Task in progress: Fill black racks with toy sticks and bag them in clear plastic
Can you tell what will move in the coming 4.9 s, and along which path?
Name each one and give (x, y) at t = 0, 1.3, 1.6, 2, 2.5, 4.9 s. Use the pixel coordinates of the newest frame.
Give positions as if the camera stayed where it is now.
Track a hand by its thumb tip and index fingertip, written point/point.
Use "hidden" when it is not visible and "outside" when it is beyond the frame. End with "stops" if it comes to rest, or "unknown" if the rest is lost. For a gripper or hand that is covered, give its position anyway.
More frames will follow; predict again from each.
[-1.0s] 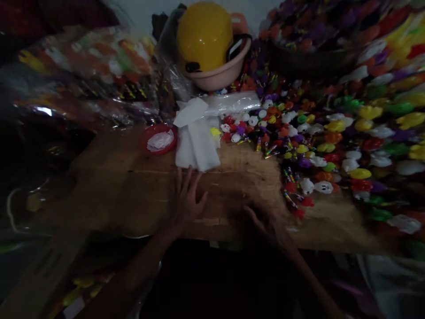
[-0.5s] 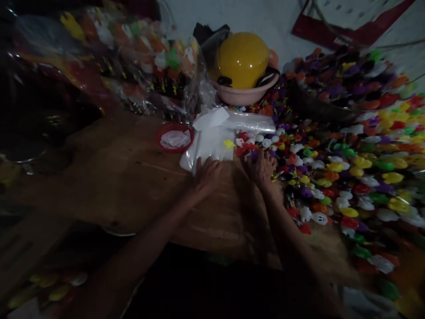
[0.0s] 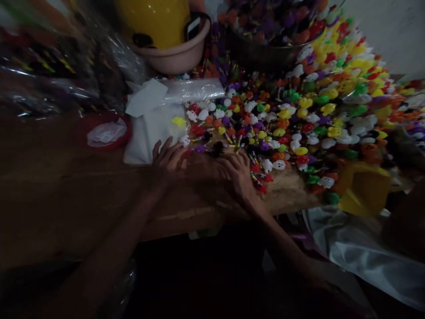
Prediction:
bunch of colorful toy sticks: (262, 161) (262, 161) (259, 159) (270, 167) (269, 150) (239, 141)
left hand: (185, 159)/(189, 149) (221, 170)/(226, 163) (222, 171)/(227, 164) (235, 188)/(242, 172) (265, 188)/(274, 178) (221, 213)/(224, 204)
right hand: (222, 167)/(216, 160) (300, 167)/(306, 156) (281, 162)/(283, 151) (319, 191)/(319, 182) (298, 174)/(310, 167) unknown

